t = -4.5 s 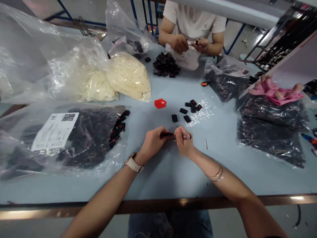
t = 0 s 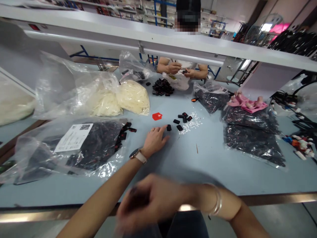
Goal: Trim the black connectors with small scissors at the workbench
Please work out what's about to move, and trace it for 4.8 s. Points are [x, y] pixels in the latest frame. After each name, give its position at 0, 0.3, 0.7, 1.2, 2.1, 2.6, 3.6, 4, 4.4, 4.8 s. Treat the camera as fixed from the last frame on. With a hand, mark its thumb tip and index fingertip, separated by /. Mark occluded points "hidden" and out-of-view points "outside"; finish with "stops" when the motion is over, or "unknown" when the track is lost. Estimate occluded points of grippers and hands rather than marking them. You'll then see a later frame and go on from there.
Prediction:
small metal thread snips: hidden [194, 124] [193, 129] [193, 129] [179, 135] [177, 138] [172, 144] [166, 151] [174, 141] [174, 140]
black rectangular connector: [169, 128] [168, 127] [161, 137] [165, 138] stops
left hand: [167, 136]/[165, 126] [166, 132]/[174, 128] [169, 136]/[163, 138] [168, 139]/[166, 138] [168, 141]/[167, 141] [168, 141]/[168, 140] [166, 142]/[166, 141] stops
right hand: outside [188, 127]/[187, 130] [190, 131]/[190, 132] [191, 130]/[191, 133] [170, 137]/[170, 137] [170, 139]/[169, 140] [172, 143]/[165, 138] [169, 147]/[160, 142] [170, 141]/[167, 137] [169, 141]/[167, 136]

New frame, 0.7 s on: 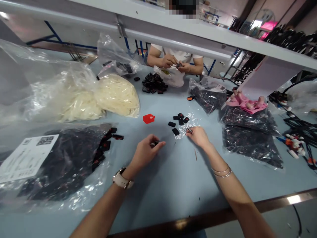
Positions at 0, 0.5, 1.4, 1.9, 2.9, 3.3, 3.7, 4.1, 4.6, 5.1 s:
small metal thread snips: [190, 131] [190, 131] [176, 140] [174, 144] [167, 151] [161, 159] [170, 147] [170, 146] [173, 144] [180, 136]
black rectangular connector: [155, 143] [159, 145] [160, 146] [159, 146] [159, 147] [161, 146] [158, 146] [159, 146] stops
left hand: [164, 142]/[157, 144] [164, 147]/[161, 145] [163, 148]/[161, 147] [163, 148]/[163, 146] [160, 149]/[161, 148] [160, 150]/[161, 148] [161, 148]/[161, 147] [160, 149]/[162, 148] [162, 149]/[162, 147] [163, 147]/[162, 146]
right hand: [187, 134]/[187, 134] [188, 132]/[188, 136] [165, 143]/[165, 143] [166, 145]/[164, 146] [168, 149]/[159, 144] [164, 154]/[154, 149] [165, 148]/[162, 143] [164, 148]/[162, 142] [168, 147]/[167, 144] [173, 142]/[173, 142]

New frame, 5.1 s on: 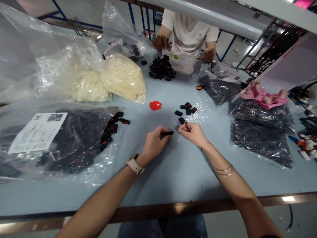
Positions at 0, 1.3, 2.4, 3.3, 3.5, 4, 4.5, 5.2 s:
small metal thread snips: [187, 126] [182, 131] [180, 129] [194, 123] [188, 125] [178, 135] [178, 136] [187, 133]
right hand: [179, 131]/[179, 132] [176, 134]/[177, 138] [170, 135]/[172, 133] [193, 126]/[194, 130] [181, 128]/[181, 131] [171, 134]/[169, 136] [172, 135]/[169, 133] [182, 129]/[173, 127]

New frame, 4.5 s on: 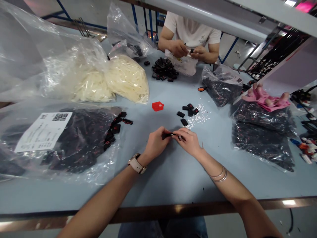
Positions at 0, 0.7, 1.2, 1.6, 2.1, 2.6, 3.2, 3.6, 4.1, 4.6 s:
small metal thread snips: [180, 138] [189, 134] [186, 139] [185, 139] stops
right hand: [174, 136]/[171, 134] [184, 130]/[175, 128] [184, 133]/[177, 139] [182, 133]/[176, 138] [180, 131]/[174, 137] [184, 131]/[177, 137] [182, 131]/[176, 137] [180, 131]/[175, 137] [180, 131]/[174, 137] [182, 130]/[176, 137]

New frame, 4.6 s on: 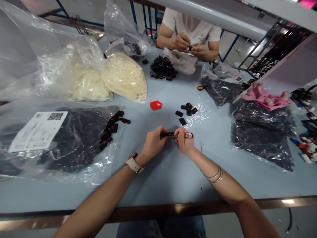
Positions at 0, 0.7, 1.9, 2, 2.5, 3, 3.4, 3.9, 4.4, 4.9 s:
small metal thread snips: [182, 136] [189, 129] [192, 122] [188, 124] [177, 135] [197, 122] [195, 124] [194, 124] [195, 124] [191, 127]
black rectangular connector: [167, 134] [123, 122] hidden hidden [123, 118] stops
black rectangular connector: [182, 121] [182, 121] [182, 121] [182, 121] [166, 132] [166, 135] stops
left hand: [169, 137]/[167, 136] [116, 115]/[123, 114] [136, 119]/[127, 115] [137, 119]/[129, 114] [169, 137]/[168, 131] [165, 137]/[168, 135] stops
right hand: [180, 129]/[175, 137] [191, 121]/[183, 129] [191, 119]/[187, 121] [185, 122]/[185, 121] [169, 135]/[169, 134] [194, 123]/[194, 126] [191, 125]/[189, 125] [191, 126]/[191, 126] [193, 127]/[193, 130] [192, 128]/[189, 130]

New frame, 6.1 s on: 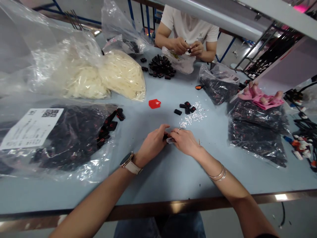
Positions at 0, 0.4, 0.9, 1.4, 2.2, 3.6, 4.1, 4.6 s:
small metal thread snips: [171, 140] [174, 140] [179, 134] [176, 137] [169, 145] [181, 136] stops
right hand: [173, 137]/[168, 137] [175, 138]/[168, 136] [173, 134]/[169, 134] [175, 138]/[167, 131] [171, 139]/[164, 137] [177, 131]/[173, 136] stops

